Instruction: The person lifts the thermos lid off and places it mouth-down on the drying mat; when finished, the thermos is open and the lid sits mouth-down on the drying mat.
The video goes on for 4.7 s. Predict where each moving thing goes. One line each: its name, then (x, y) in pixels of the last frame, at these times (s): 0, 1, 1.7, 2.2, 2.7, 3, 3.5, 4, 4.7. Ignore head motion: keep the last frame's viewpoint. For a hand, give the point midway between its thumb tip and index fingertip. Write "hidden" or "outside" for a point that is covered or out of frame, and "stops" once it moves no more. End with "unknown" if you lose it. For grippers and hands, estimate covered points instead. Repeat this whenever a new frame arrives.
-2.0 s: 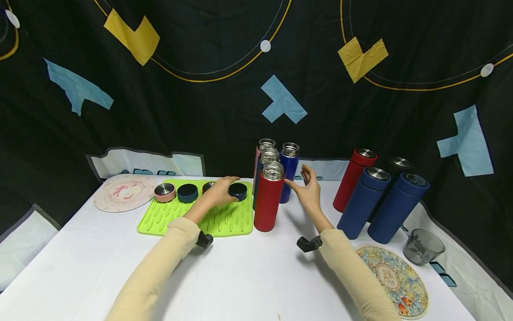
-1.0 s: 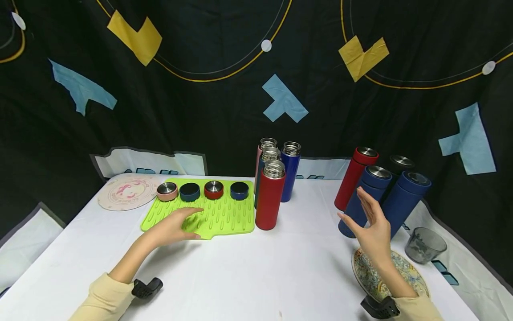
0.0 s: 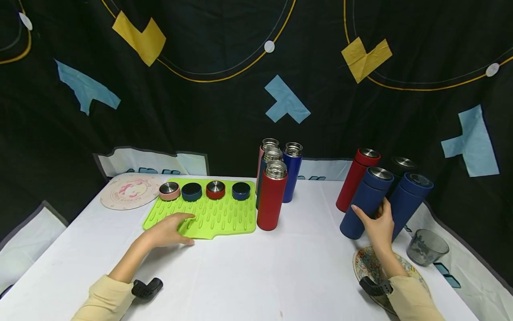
blue thermos body: (362, 208) (336, 219) (290, 218) (278, 213) (282, 213) (284, 211) (285, 210) (289, 206) (287, 213)
blue lid with steel top: (379, 177) (352, 177) (281, 180) (259, 180) (249, 194) (250, 194) (250, 194) (250, 190) (248, 201)
left hand: (190, 228) (221, 209) (251, 195) (249, 185) (250, 193) (251, 196) (251, 195) (248, 189) (250, 202)
right hand: (361, 198) (333, 206) (283, 207) (267, 203) (267, 209) (270, 208) (271, 209) (273, 204) (270, 212)

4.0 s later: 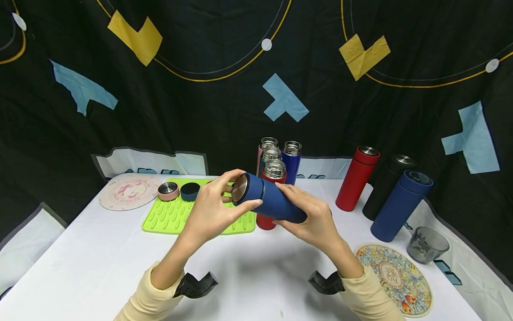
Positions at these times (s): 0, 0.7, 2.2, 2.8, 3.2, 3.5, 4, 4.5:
blue lid with steel top: (248, 190) (245, 201) stops
left hand: (246, 189) (248, 202) (245, 200) (245, 202) (245, 199) (243, 206) (242, 197) (244, 201)

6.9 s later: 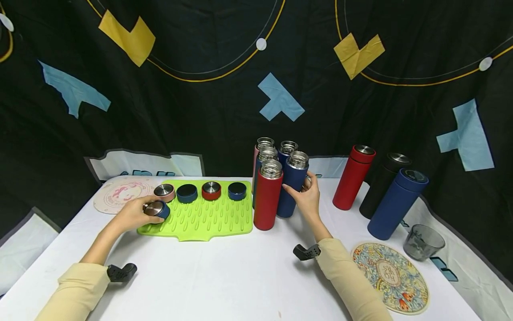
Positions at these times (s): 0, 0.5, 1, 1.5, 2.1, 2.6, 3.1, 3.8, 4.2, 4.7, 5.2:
red thermos body: (350, 183) (350, 183) (350, 183) (350, 183) (351, 183) (351, 183) (351, 183) (342, 187) (331, 192) (308, 204) (283, 216)
red lid with steel top: (363, 153) (363, 153) (363, 153) (363, 153) (364, 154) (363, 154) (364, 154) (357, 152) (340, 153) (303, 166) (260, 185)
left hand: (158, 208) (159, 208) (158, 208) (164, 209) (180, 228) (180, 230) (180, 229) (196, 218) (216, 204) (238, 191) (250, 185)
right hand: (287, 177) (285, 176) (288, 182) (317, 181) (350, 169) (348, 171) (348, 171) (342, 171) (329, 176) (302, 190) (270, 205)

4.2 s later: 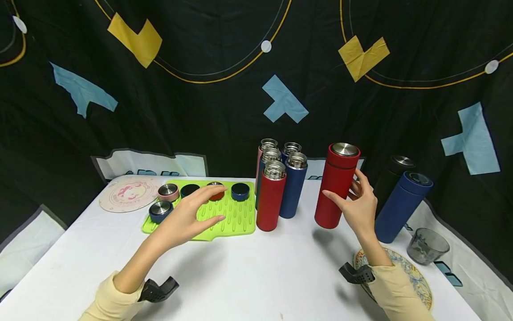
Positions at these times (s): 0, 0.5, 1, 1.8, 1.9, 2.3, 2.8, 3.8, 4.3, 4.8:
red thermos body: (334, 193) (311, 205) (286, 216) (288, 222) (289, 222) (287, 213) (290, 217) (290, 218) (289, 215) (293, 223)
red lid with steel top: (344, 154) (307, 166) (264, 185) (253, 201) (254, 201) (252, 196) (254, 205) (254, 206) (251, 203) (254, 209)
left hand: (220, 204) (242, 190) (254, 185) (256, 204) (256, 204) (256, 198) (256, 206) (254, 208) (253, 204) (254, 211)
right hand: (332, 178) (305, 191) (273, 205) (270, 214) (269, 214) (270, 212) (272, 216) stops

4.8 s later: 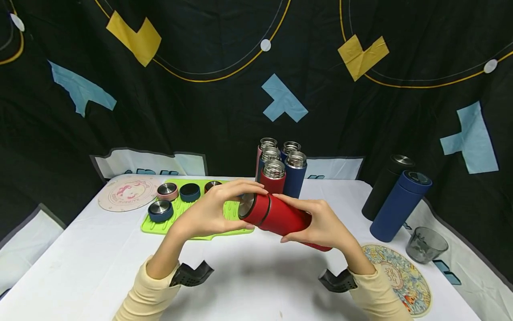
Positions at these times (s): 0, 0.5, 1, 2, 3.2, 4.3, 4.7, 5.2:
red thermos body: (293, 222) (290, 210) (293, 222) (290, 218) (287, 210) (301, 201) stops
red lid with steel top: (253, 208) (251, 198) (253, 208) (251, 205) (245, 191) (202, 199) (190, 204) (188, 207)
left hand: (254, 209) (250, 198) (254, 211) (253, 207) (244, 192) (204, 200) (191, 204) (188, 207)
right hand: (272, 217) (271, 212) (272, 218) (272, 217) (273, 211) (295, 189) stops

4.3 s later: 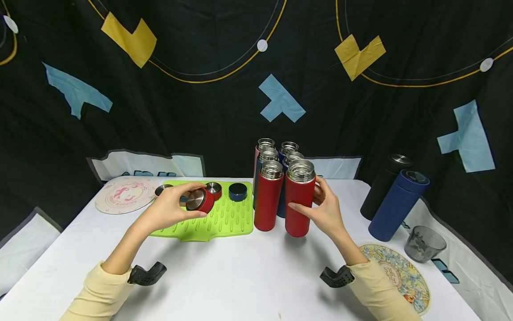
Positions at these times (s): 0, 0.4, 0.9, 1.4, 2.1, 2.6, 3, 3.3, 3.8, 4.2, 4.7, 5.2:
red lid with steel top: (200, 201) (188, 205) (185, 209) stops
left hand: (201, 201) (189, 206) (185, 208) (187, 209) (184, 210) (178, 223) (179, 237) (182, 240) (182, 240) (182, 241) (182, 241) (192, 237)
right hand: (293, 189) (293, 190) (293, 189) (292, 191) (291, 194) (311, 204) (342, 205) (383, 201) (409, 199) (397, 201) (391, 202) (388, 202)

